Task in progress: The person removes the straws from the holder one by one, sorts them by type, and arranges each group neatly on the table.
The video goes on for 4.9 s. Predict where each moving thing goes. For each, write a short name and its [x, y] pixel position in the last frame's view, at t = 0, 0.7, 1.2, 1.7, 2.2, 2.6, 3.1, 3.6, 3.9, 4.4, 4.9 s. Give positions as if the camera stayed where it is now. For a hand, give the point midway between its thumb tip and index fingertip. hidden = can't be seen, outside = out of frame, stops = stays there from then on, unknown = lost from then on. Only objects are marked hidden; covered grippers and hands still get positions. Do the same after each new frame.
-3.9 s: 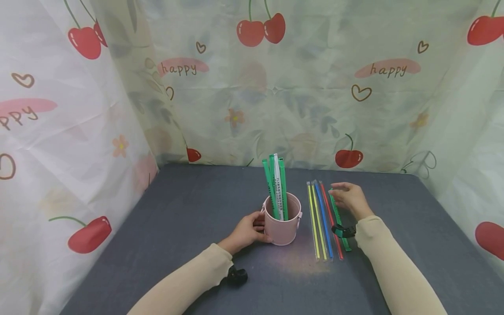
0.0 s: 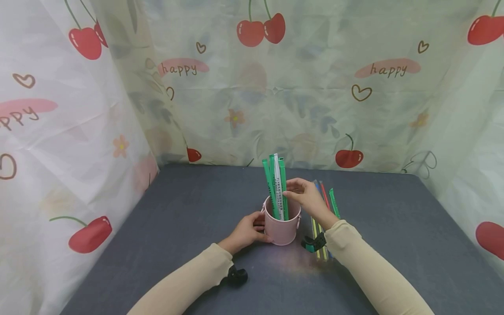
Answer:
green wrapped straw: [284, 192] [288, 192] [291, 191] [293, 188] [295, 184] [297, 180] [299, 177] [305, 172] [311, 167] [322, 162] [327, 167]
right hand: [282, 188] [286, 186] [289, 185] [291, 182] [292, 178] [295, 174] [298, 168] [305, 160] [312, 155] [323, 150] [326, 155]

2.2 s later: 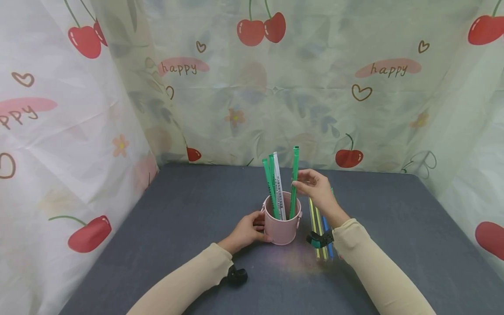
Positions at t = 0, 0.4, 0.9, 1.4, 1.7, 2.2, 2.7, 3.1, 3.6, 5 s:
green wrapped straw: [295, 184] [297, 180] [299, 177] [305, 171] [311, 167] [322, 161] [327, 167] [331, 174] [334, 184] [345, 206]
right hand: [292, 178] [295, 174] [298, 168] [305, 160] [312, 155] [323, 150] [326, 155] [330, 159] [332, 168] [340, 190]

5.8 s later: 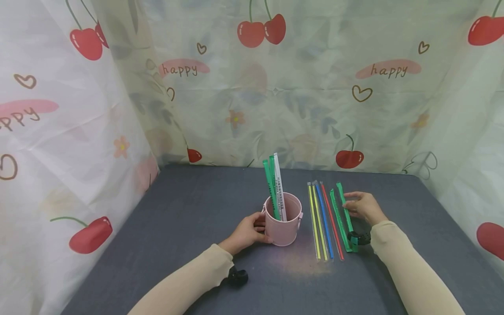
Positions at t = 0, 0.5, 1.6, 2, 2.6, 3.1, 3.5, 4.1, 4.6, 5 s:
right hand: [340, 200] [340, 204] [339, 205] [339, 206] [341, 206] [341, 205] [341, 206] [342, 200] [328, 185] [313, 177]

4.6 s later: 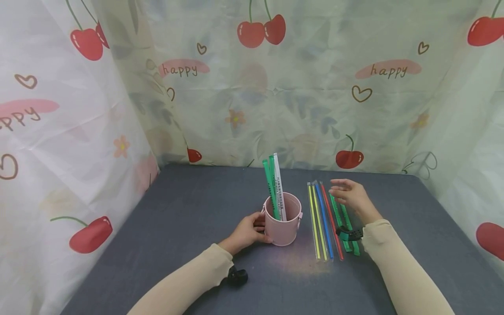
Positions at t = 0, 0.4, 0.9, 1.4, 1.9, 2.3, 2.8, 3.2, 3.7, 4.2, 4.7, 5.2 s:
right hand: [327, 185] [313, 177] [295, 177] [281, 181] [273, 185] [272, 186] [271, 188] [270, 192] [268, 196] [268, 196] [271, 192] [274, 187]

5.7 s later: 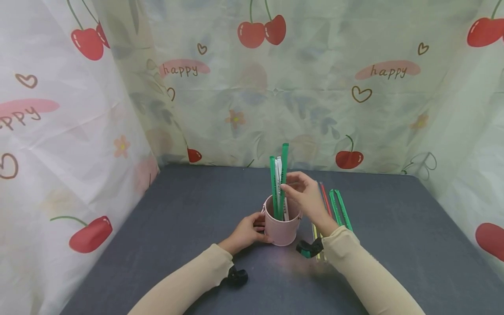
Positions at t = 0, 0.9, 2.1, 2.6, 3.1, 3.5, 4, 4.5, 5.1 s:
green wrapped straw: [283, 181] [302, 171] [323, 162] [324, 167] [327, 180] [333, 190] [340, 197] [346, 204] [354, 212]
right hand: [281, 181] [300, 167] [321, 157] [322, 159] [325, 169] [329, 177] [336, 185] [342, 193] [348, 200]

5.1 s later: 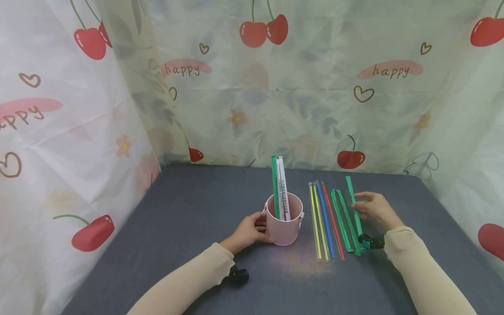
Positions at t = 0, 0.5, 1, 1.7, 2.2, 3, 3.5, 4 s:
green wrapped straw: [355, 212] [357, 218] [358, 222] stops
right hand: [349, 200] [351, 206] [352, 209] stops

